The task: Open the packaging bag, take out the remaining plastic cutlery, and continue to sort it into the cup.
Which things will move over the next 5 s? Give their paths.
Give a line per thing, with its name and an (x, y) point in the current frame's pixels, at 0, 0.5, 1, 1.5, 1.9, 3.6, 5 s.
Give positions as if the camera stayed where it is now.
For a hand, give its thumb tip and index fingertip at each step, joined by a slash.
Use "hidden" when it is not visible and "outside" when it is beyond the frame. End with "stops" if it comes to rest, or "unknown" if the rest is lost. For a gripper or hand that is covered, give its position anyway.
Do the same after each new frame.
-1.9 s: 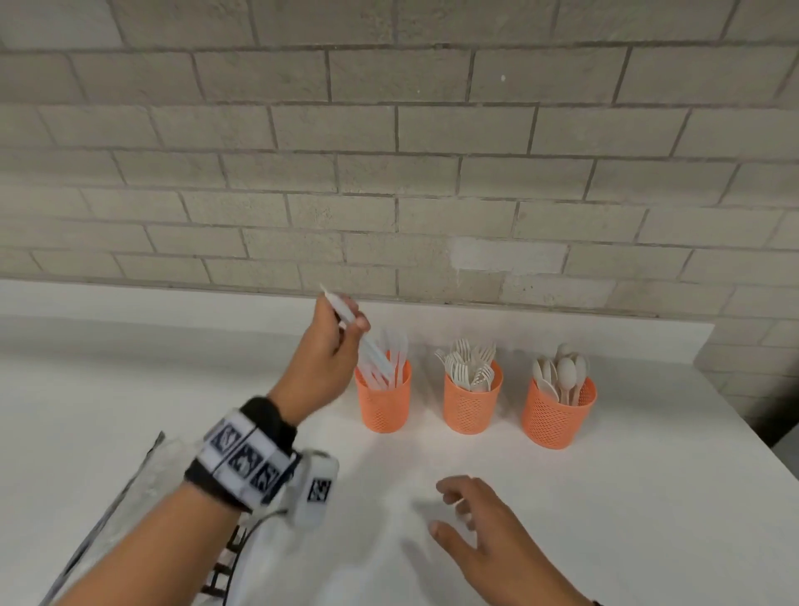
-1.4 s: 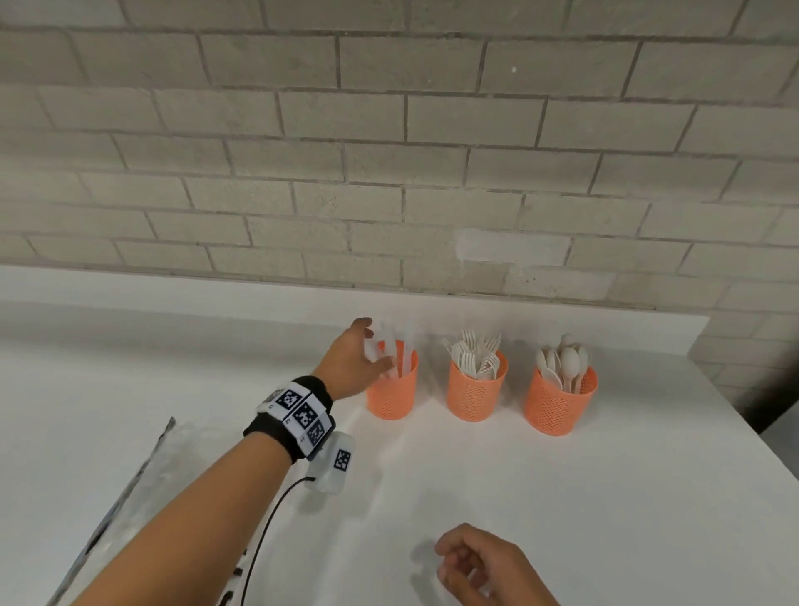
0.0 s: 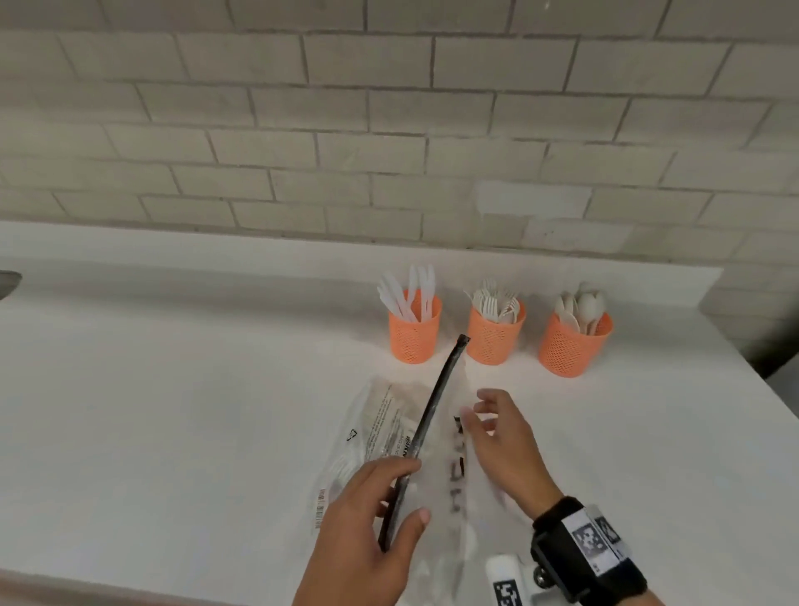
clear plastic zip bag: (406, 469) (454, 481) (505, 508) (519, 521) (521, 535) (460, 495) (468, 503)
left hand: (432, 523)/(428, 459) (564, 529)/(558, 459) (539, 364)/(543, 371) (533, 357)/(541, 364) (540, 361)/(545, 368) (368, 536)/(349, 463) (366, 544)/(341, 489)
right hand: (464, 408)/(473, 398) (536, 375)/(530, 373) (554, 369)/(545, 373) (548, 504)/(563, 519) (533, 560)/(539, 575) unknown

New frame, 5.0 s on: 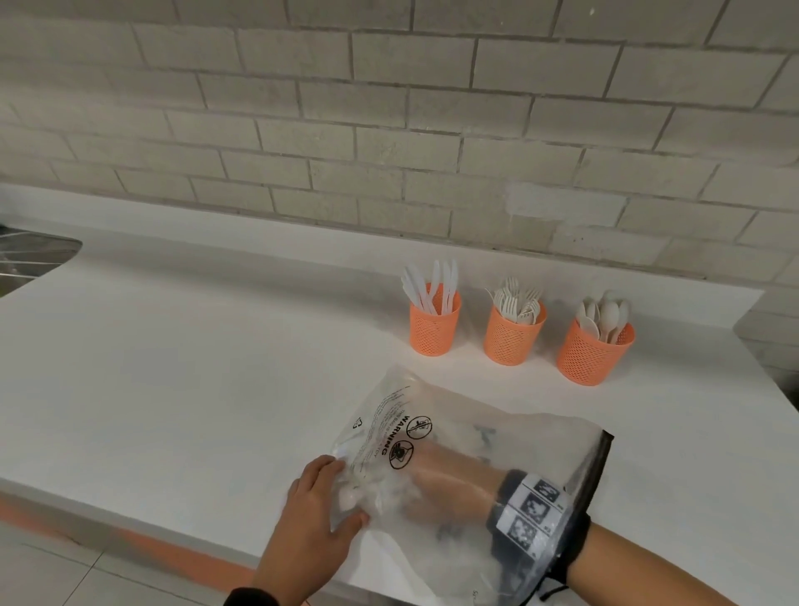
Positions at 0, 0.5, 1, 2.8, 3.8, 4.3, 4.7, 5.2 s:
clear plastic zip bag: (468, 487) (466, 489) (457, 484) (484, 502) (467, 491) (463, 486) (471, 476) (466, 474)
bunch of white plastic cutlery: hidden (385, 490) (380, 478) (419, 501) hidden hidden hidden (607, 495)
left hand: (368, 516)/(349, 462) (371, 522)/(350, 467) (353, 522)/(349, 473) (376, 460)/(350, 489) (360, 458)/(342, 496) (352, 451)/(352, 494) (345, 446)/(340, 488) (336, 438)/(331, 481)

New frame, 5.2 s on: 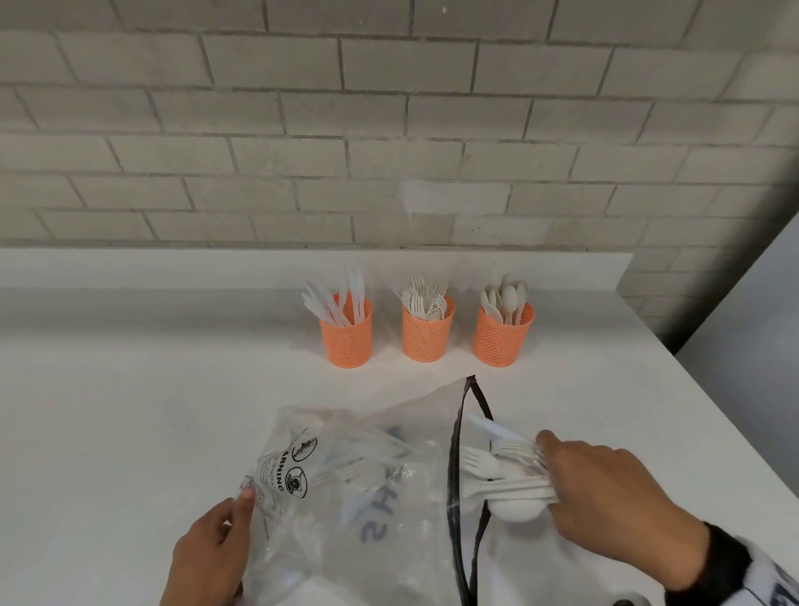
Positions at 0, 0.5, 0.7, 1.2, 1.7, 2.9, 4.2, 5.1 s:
clear plastic zip bag: (365, 506) (287, 410) stops
bunch of white plastic cutlery: (518, 479) (589, 387) (464, 342) (331, 351) (351, 352) (391, 345) (401, 365) (357, 355)
small bunch of white plastic spoons: hidden hidden hidden hidden hidden (404, 291) (428, 265) (556, 261)
white plastic knife: hidden hidden hidden (345, 294) (348, 289) hidden hidden (364, 285)
left hand: (247, 484)/(250, 532) (271, 459)/(223, 452) (423, 466)/(378, 373) (393, 339)/(390, 339) (385, 329)/(386, 318) (420, 372)/(419, 366) (425, 376)/(425, 369) (396, 365)/(379, 359)
right hand: (553, 487)/(543, 463) (543, 427)/(558, 412) (425, 387)/(427, 365) (356, 413)/(356, 336) (385, 405)/(356, 347) (376, 279)/(398, 273) (404, 277)/(426, 284) (547, 235)/(553, 244)

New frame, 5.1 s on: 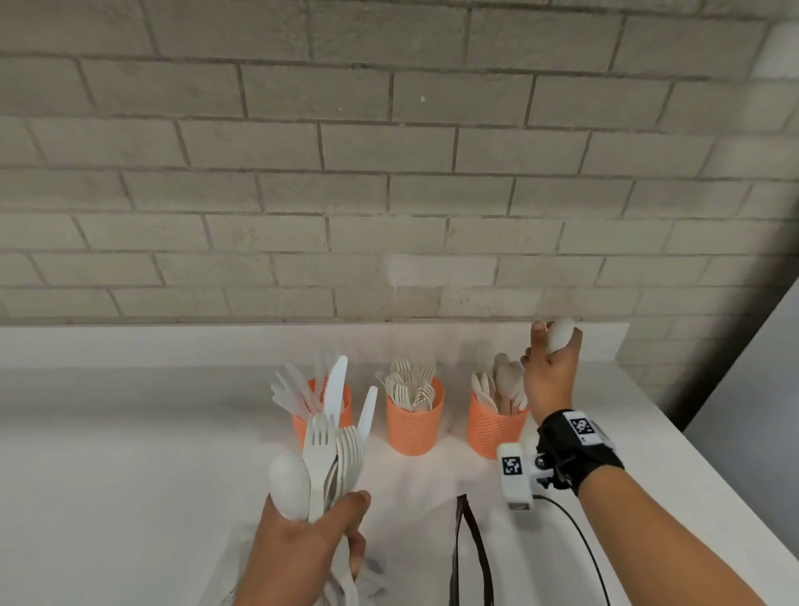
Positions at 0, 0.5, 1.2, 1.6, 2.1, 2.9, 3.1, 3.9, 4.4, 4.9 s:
bunch of white plastic cutlery: (325, 481) (324, 476) (339, 477) (350, 483) (263, 439) (323, 478) (326, 483) (334, 487) (333, 491) (334, 494)
small bunch of white plastic spoons: (552, 346) (493, 371) hidden hidden hidden hidden hidden hidden hidden hidden
small bunch of white plastic forks: hidden hidden hidden hidden (343, 531) (385, 404) (393, 407) (396, 429) (422, 434) (411, 429)
white plastic knife: (367, 415) (369, 414) (383, 410) (345, 388) (291, 357) (347, 388) (361, 391) (345, 405) (348, 412) (340, 417)
white plastic knife: (335, 390) (338, 391) (350, 385) (360, 381) (241, 340) (308, 370) (322, 370) (312, 374) (314, 379) (305, 391)
left hand: (372, 495)/(352, 483) (370, 502)/(356, 484) (379, 490)/(369, 480) (387, 485)/(394, 490) (315, 415)/(308, 447) (387, 465)/(380, 438) (381, 496)/(370, 450) (403, 513)/(369, 430) (386, 469)/(365, 462) (377, 473)/(361, 463)
right hand: (540, 319)/(547, 327) (492, 360)/(504, 336) (454, 361)/(447, 355) (339, 467)/(358, 420) (338, 555)/(352, 558) (340, 467)/(352, 428) (347, 485)/(363, 430) (376, 452)/(351, 454) (404, 417)/(386, 446) (400, 420)/(385, 450)

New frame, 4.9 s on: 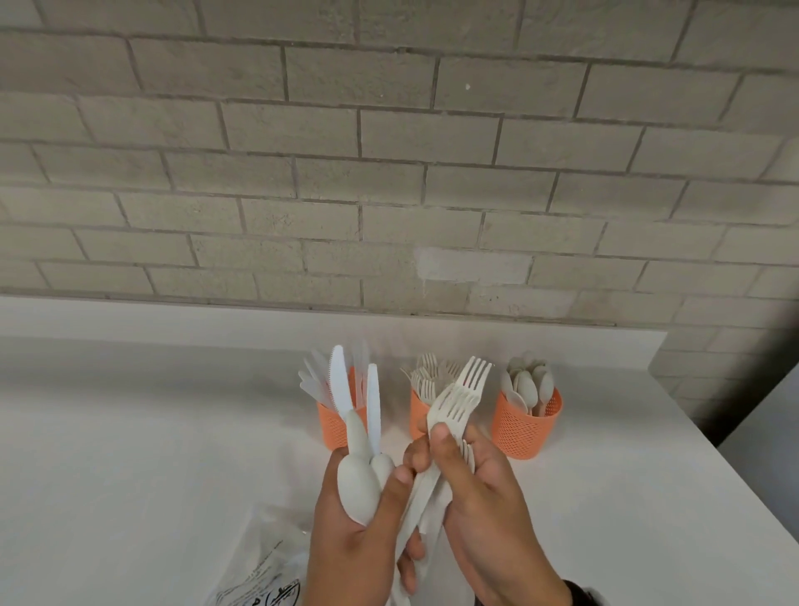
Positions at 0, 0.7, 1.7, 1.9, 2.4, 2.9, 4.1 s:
bunch of white plastic cutlery: (365, 487) (295, 490) (347, 487) (354, 492) (332, 483) (341, 503) (296, 492)
small bunch of white plastic forks: (446, 427) (491, 323) (434, 369) hidden hidden hidden hidden
white plastic knife: (373, 410) hidden (375, 416) (393, 413) (435, 419) (436, 381) hidden
white plastic knife: (340, 381) (272, 387) (353, 381) (364, 385) (344, 385) (372, 399) hidden
left hand: (410, 470)/(392, 458) (340, 466)/(327, 479) (395, 488)/(377, 446) (407, 500)/(388, 440) (384, 470)/(366, 495) (397, 508)/(387, 502) (339, 470)/(349, 493)
right hand: (436, 418)/(417, 447) (481, 309)/(476, 327) (380, 398)/(382, 414) (393, 411)/(399, 435) (446, 403)/(497, 332) (418, 402)/(429, 421) (344, 375)/(345, 362)

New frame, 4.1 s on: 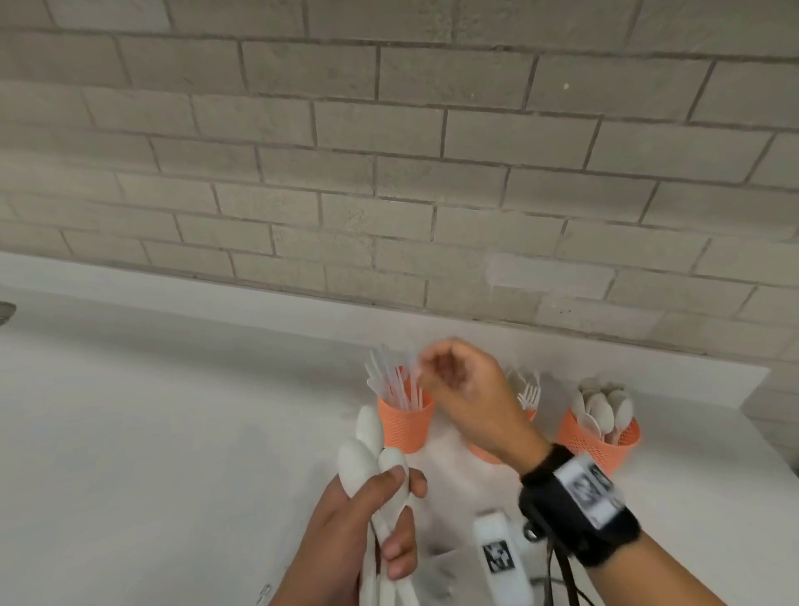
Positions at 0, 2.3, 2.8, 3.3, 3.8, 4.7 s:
clear plastic zip bag: (439, 578) (439, 578) (439, 578) (481, 579) (441, 600) hidden
bunch of white plastic cutlery: (372, 487) (493, 492) (711, 406) (646, 402) hidden hidden
left hand: (415, 473)/(424, 497) (481, 577)/(480, 481) outside/(516, 596) outside outside/(503, 603) unknown
right hand: (417, 376)/(418, 363) (460, 480)/(458, 473) (714, 360)/(727, 371) (625, 379)/(644, 377) (608, 405)/(606, 389) unknown

